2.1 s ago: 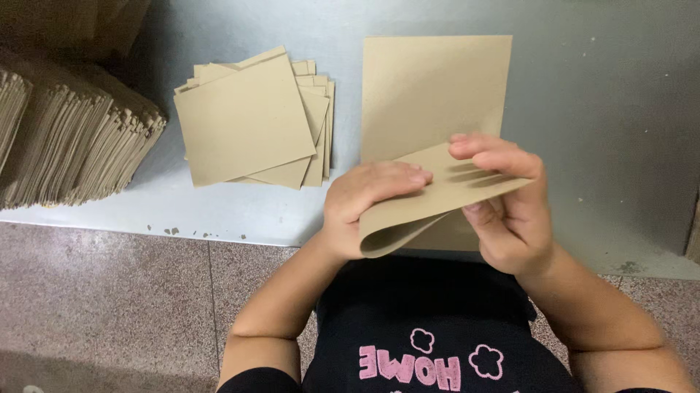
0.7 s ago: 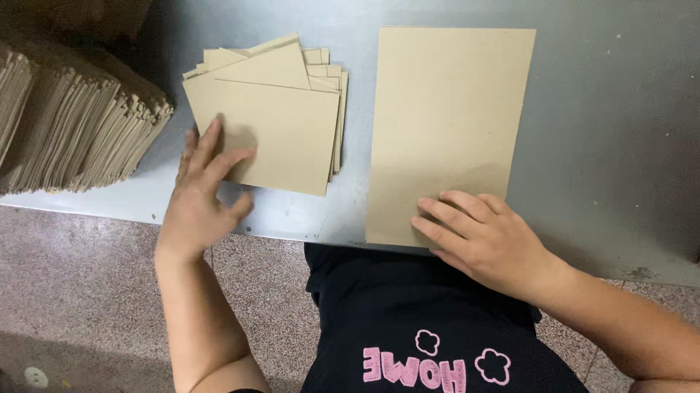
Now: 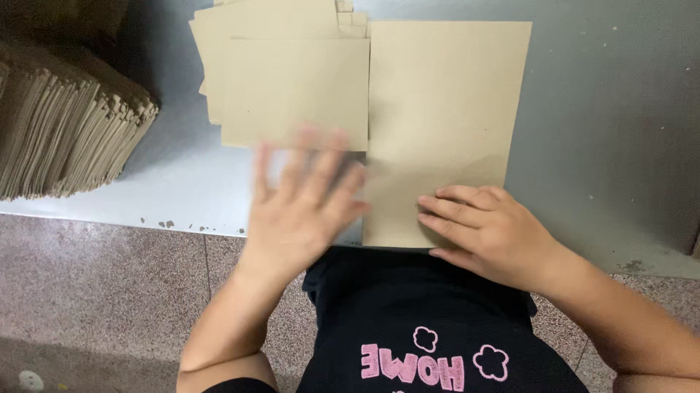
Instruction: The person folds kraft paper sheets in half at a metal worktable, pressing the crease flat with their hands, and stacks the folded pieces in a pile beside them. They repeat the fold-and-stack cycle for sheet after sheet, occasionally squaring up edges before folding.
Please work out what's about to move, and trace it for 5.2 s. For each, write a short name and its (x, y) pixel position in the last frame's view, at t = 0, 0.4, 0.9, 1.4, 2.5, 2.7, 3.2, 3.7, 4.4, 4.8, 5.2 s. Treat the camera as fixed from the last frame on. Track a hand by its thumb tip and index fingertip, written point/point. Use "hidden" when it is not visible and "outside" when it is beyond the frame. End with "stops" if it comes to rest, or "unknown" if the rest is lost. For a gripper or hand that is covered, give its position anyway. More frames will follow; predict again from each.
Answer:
kraft paper sheet: (295, 94) (249, 66) (220, 64) (220, 64) (220, 64) hidden hidden hidden hidden hidden hidden
pile of folded kraft paper: (273, 55) (257, 59) (232, 63) stops
kraft paper sheet: (442, 131) (442, 131) (442, 140) (445, 98) (434, 86) (260, 56) (239, 66) (239, 66) (239, 66) (239, 66) hidden
kraft paper sheet: hidden hidden hidden (430, 195) (430, 195) (430, 195) (443, 143) (442, 104) (445, 107) (353, 88) (243, 67)
kraft paper sheet: hidden hidden hidden hidden hidden hidden hidden (430, 209) (430, 209) (430, 209) (438, 143)
left hand: (359, 203)/(355, 153) (289, 132)/(296, 93) (375, 216)/(404, 188) (390, 113)/(379, 82) (388, 146)/(405, 116) (226, 87)/(231, 63) (371, 229)/(382, 192) (385, 124)/(376, 91) (392, 167)/(407, 141) (292, 109)/(295, 104) (304, 181)/(309, 168)
right hand: (437, 252)/(423, 218) (437, 245)/(419, 217) (458, 252)/(444, 227) (496, 129)/(533, 79) (433, 254)/(428, 227) (435, 250)/(428, 229) (459, 267)/(455, 250) (488, 141)/(541, 80) (492, 204)/(501, 185) (439, 262)/(434, 236) (442, 263)/(439, 242)

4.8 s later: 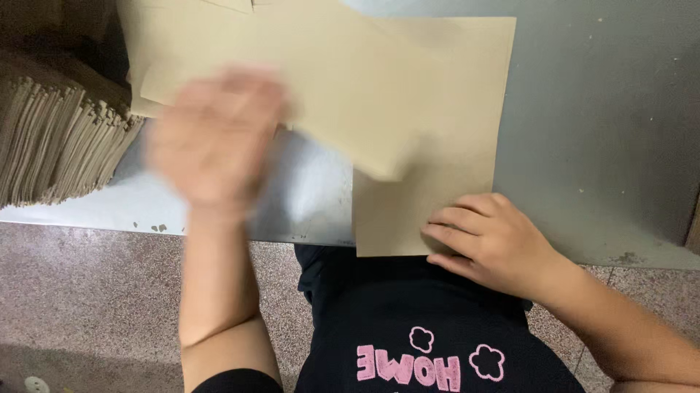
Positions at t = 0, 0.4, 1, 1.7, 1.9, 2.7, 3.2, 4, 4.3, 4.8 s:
kraft paper sheet: (339, 87) (230, 68) stops
kraft paper sheet: (432, 164) (429, 140) (427, 135) (436, 161) (442, 124) (429, 140) (431, 164) (431, 99) stops
left hand: (279, 109)/(281, 104) (295, 181)/(300, 168) (393, 250)/(395, 237) (375, 178)/(377, 158) (377, 150)/(366, 139) (364, 258)/(394, 190) (364, 181)/(369, 167) (376, 123)/(369, 99) (384, 120)/(374, 89) (374, 159)/(370, 110)
right hand: (434, 259)/(428, 233) (437, 260)/(433, 239) (439, 253)/(434, 236) (475, 203)/(475, 184) (480, 162)/(486, 148) (482, 218)/(446, 204) (476, 228)/(471, 173) (475, 133)/(512, 72) (440, 156)/(432, 134) (476, 198)/(485, 160)

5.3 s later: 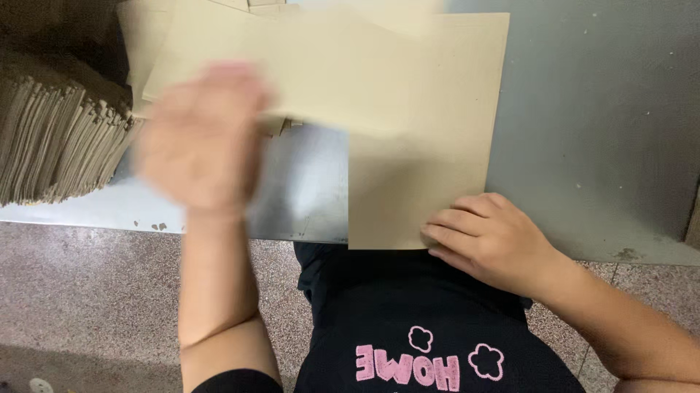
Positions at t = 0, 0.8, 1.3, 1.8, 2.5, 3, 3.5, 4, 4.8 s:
kraft paper sheet: (334, 66) (223, 62) (223, 62) (223, 62) (223, 62) (223, 62) (223, 62) hidden hidden
kraft paper sheet: (422, 147) (425, 133) (425, 130) (430, 139) (426, 87) (425, 84) (422, 70) (219, 66) (222, 63)
kraft paper sheet: hidden hidden hidden (412, 200) (412, 200) (412, 200) (412, 200) (412, 200) (417, 79)
left hand: (260, 85)/(263, 76) (382, 260)/(389, 229) (385, 244)/(378, 228) (371, 151)/(369, 128) (390, 138)/(367, 90) (360, 149)/(348, 99) (371, 131)/(386, 107) (245, 149)/(252, 120) (364, 125)/(325, 52)
right hand: (436, 251)/(427, 231) (434, 262)/(425, 229) (437, 248)/(430, 232) (496, 208)/(488, 147) (446, 155)/(451, 123) (469, 210)/(486, 162) (431, 256)/(423, 224) (432, 248)/(423, 229) (477, 121)/(508, 66)

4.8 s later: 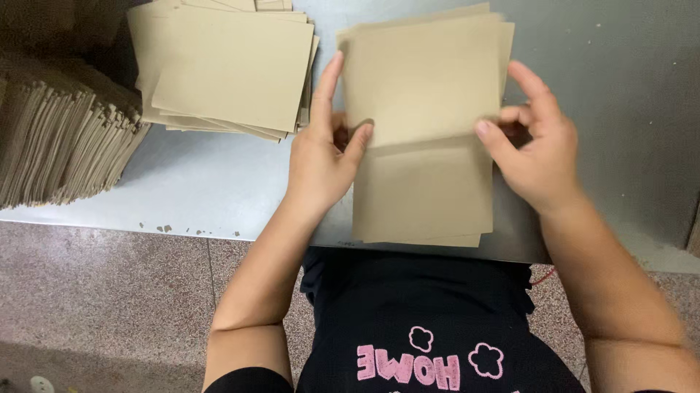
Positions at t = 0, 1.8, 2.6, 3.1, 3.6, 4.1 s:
kraft paper sheet: (422, 85) (275, 54) (226, 67) stops
kraft paper sheet: (423, 188) (421, 128) (433, 130) (435, 127) stops
left hand: (368, 130)/(331, 57) (209, 80)/(222, 60) (379, 248)/(391, 225) (376, 241)/(384, 227) (370, 250)/(387, 216) (383, 224)/(378, 217)
right hand: (481, 127)/(513, 72) (455, 249)/(432, 214) (435, 248)/(429, 221) (434, 253)/(428, 218) (439, 253)/(425, 219) (446, 252)/(432, 212)

